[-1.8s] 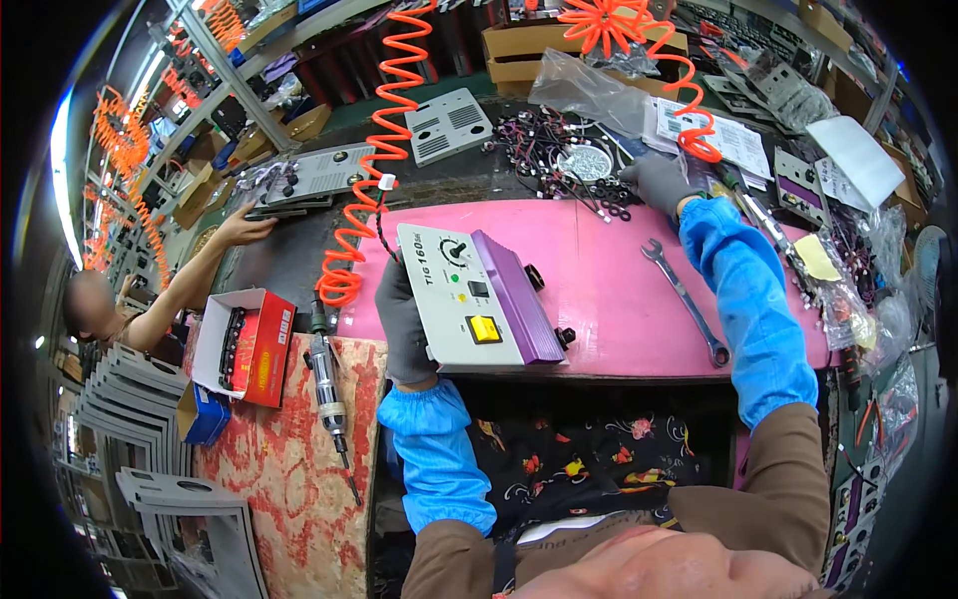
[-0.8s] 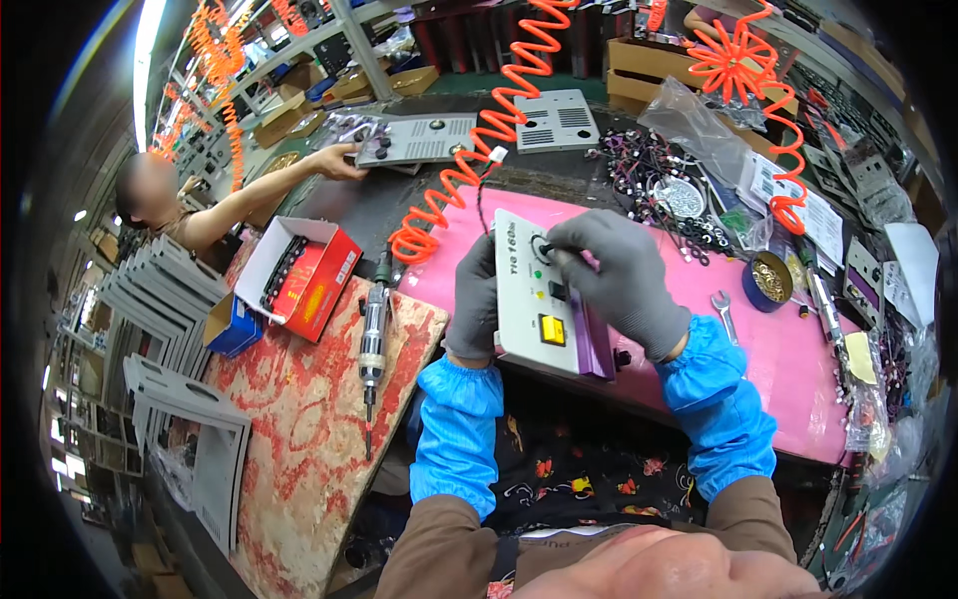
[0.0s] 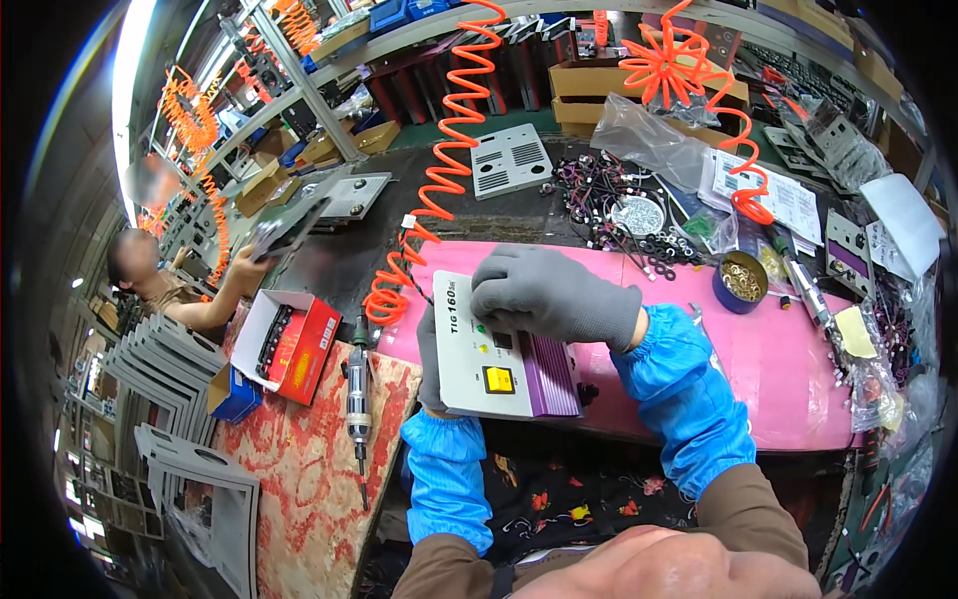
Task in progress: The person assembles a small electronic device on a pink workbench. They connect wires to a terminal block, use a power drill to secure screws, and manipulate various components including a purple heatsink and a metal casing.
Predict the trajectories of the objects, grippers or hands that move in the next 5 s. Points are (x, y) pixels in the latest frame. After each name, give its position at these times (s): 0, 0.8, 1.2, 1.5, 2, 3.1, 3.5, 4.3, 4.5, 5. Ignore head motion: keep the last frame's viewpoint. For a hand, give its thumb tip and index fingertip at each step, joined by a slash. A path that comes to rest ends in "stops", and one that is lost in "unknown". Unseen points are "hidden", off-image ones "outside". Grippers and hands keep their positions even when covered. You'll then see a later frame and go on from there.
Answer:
grey and purple welder front panel: (503, 349) (504, 350) (505, 350) (508, 351) (495, 361) (466, 393) (469, 389) (510, 341) (529, 341) (518, 337)
silver pneumatic driver with socket bit: (802, 286) (802, 286) (802, 286) (802, 286) (802, 286) (802, 286) (802, 286) (806, 281) (812, 236) (629, 211)
left hand: (434, 300)/(476, 287) (450, 304)/(478, 286) (441, 300)/(483, 284) (444, 296)/(484, 279) (430, 304)/(473, 273) (430, 343)/(465, 313) (423, 340)/(457, 310) (480, 314)/(478, 288) (494, 307)/(492, 284) (486, 311)/(482, 286)
right hand: (492, 320)/(487, 314) (495, 317)/(478, 309) (485, 290)/(480, 277) (484, 284)/(480, 265) (479, 306)/(466, 276) (477, 320)/(487, 303) (474, 322)/(492, 311) (813, 304)/(822, 282) (814, 258)/(815, 261) (654, 154)/(639, 126)

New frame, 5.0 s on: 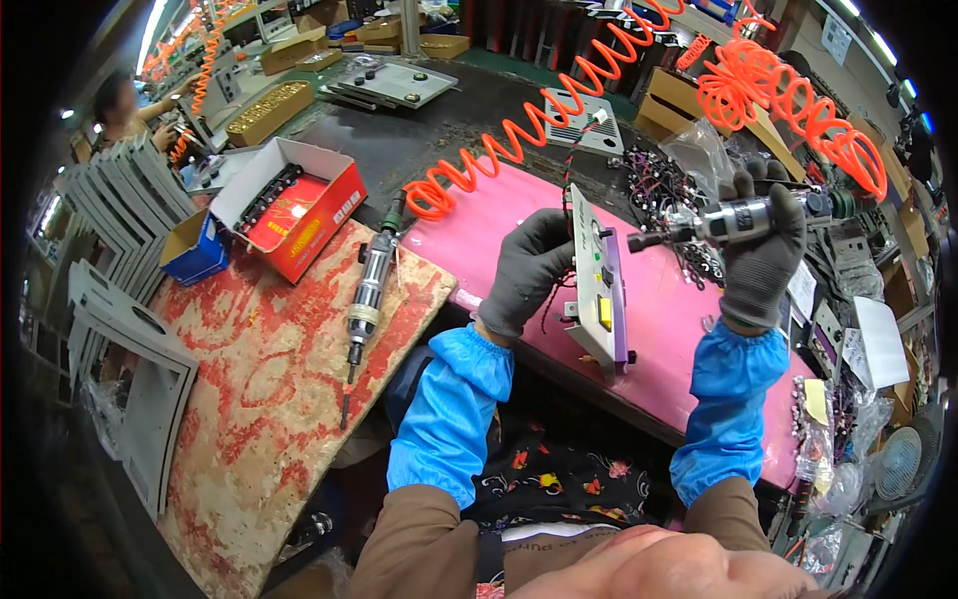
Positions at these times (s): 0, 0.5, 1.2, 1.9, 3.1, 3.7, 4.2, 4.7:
grey and purple welder front panel: (599, 282) (593, 285) (599, 283) (635, 326) (626, 337) (626, 342) stops
silver pneumatic driver with socket bit: (741, 220) (703, 211) (814, 282) (780, 373) hidden (796, 353) stops
left hand: (580, 244)/(579, 220) (578, 248)/(577, 226) (542, 305)/(553, 234) (628, 252)/(633, 265) (622, 266)/(616, 240) (620, 299)/(612, 286) (623, 306)/(607, 286) (624, 308)/(594, 279)
right hand: (782, 193)/(773, 167) (745, 181)/(741, 157) (832, 238)/(824, 230) (784, 338)/(787, 342) (758, 336)/(761, 320) (685, 297)/(680, 281) (674, 315)/(664, 297) (676, 317)/(666, 303)

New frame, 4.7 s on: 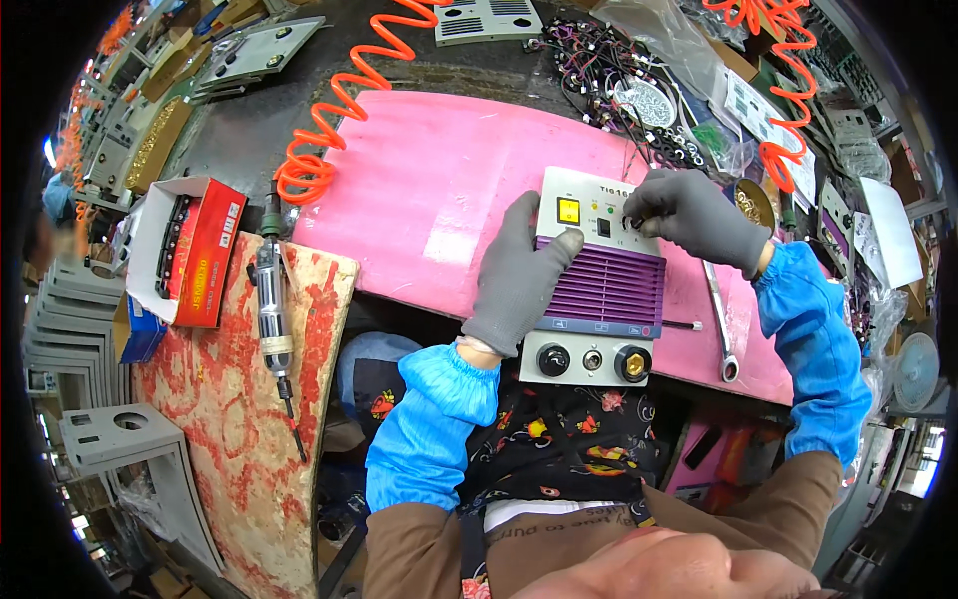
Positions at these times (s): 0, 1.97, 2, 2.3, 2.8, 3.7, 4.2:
grey and purple welder front panel: (596, 279) (587, 283) (589, 284) (613, 336) (636, 363) (637, 336) (673, 325)
black knob with yellow cap: (633, 222) (636, 224) (642, 228) (687, 298) (706, 355) (711, 302) (734, 271)
left hand: (575, 236)/(532, 199) (561, 233)/(531, 190) (560, 234)/(531, 189) (598, 297)/(578, 228) (634, 345)/(617, 269) (621, 296)/(604, 234) (655, 270)/(639, 224)
right hand: (649, 231)/(633, 215) (644, 234)/(629, 206) (649, 239)/(632, 209) (687, 304)/(679, 268) (715, 338)/(673, 309) (689, 320)/(675, 290) (716, 387)/(699, 360)

